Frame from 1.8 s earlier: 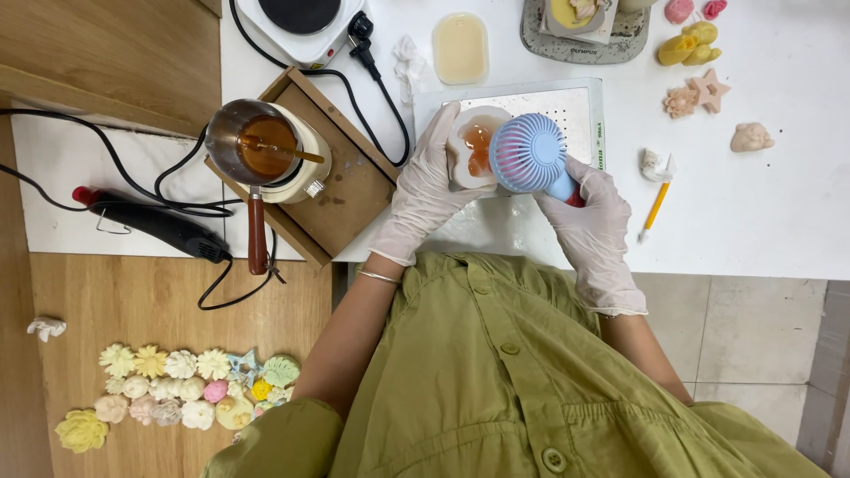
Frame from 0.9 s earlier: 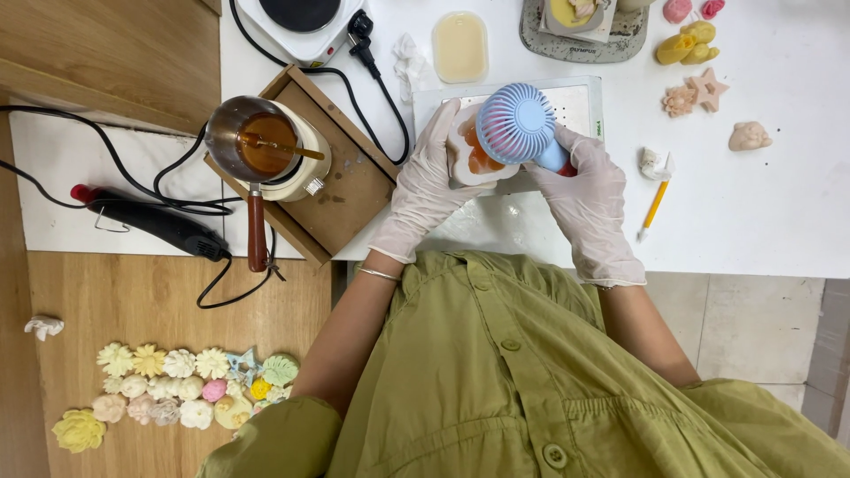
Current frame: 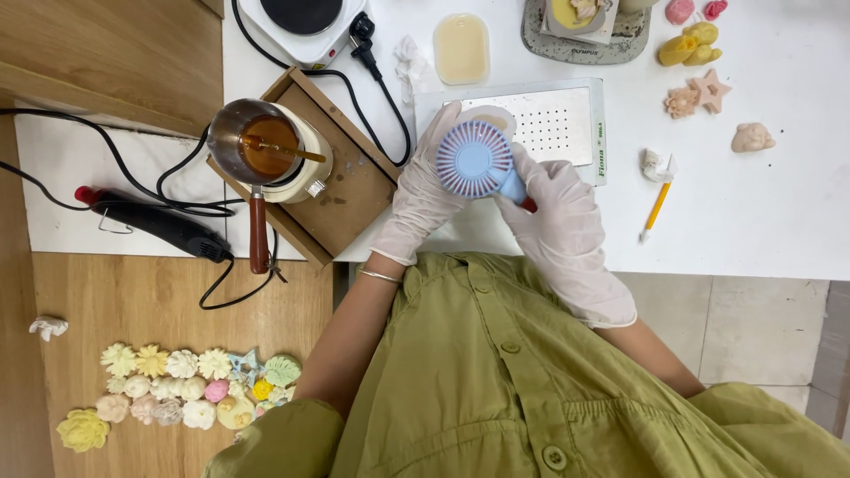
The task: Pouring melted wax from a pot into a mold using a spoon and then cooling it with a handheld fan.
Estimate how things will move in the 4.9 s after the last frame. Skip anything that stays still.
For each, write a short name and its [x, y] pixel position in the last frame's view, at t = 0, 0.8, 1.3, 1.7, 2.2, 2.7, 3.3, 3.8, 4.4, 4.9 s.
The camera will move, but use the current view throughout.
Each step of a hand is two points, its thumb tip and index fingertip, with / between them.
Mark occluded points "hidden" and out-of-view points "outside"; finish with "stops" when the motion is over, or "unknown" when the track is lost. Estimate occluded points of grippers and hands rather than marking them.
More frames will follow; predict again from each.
light blue handheld fan: [478, 163] [469, 191] [468, 192] [470, 190] [476, 182] [486, 174] [483, 177] [506, 120] [502, 98] [501, 98]
right hand: [498, 200]/[519, 140] [497, 223]/[510, 179] [496, 225]/[509, 182] [496, 225]/[510, 182] [499, 224]/[515, 175] [505, 218]/[524, 162] [504, 220]/[520, 164] [530, 150]/[545, 104] [531, 121]/[536, 95] [530, 123]/[534, 96]

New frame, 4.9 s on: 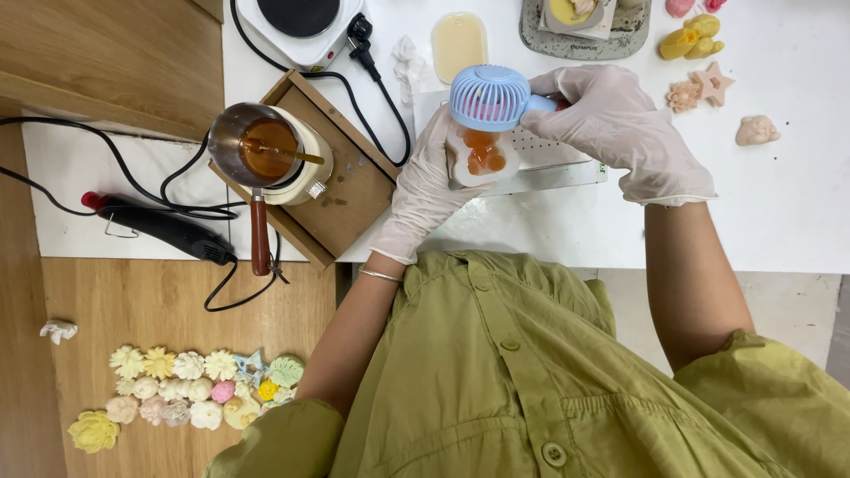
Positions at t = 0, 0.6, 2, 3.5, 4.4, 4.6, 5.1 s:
light blue handheld fan: [494, 98] [493, 99] [546, 137] [482, 174] [475, 188] stops
left hand: [495, 187]/[447, 100] [495, 187]/[446, 102] [491, 174]/[438, 93] [464, 153]/[424, 82] [463, 148]/[433, 93] stops
right hand: [523, 123]/[527, 96] [525, 124]/[527, 97] [542, 181]/[564, 160] [483, 210]/[512, 195] [489, 209]/[499, 187] stops

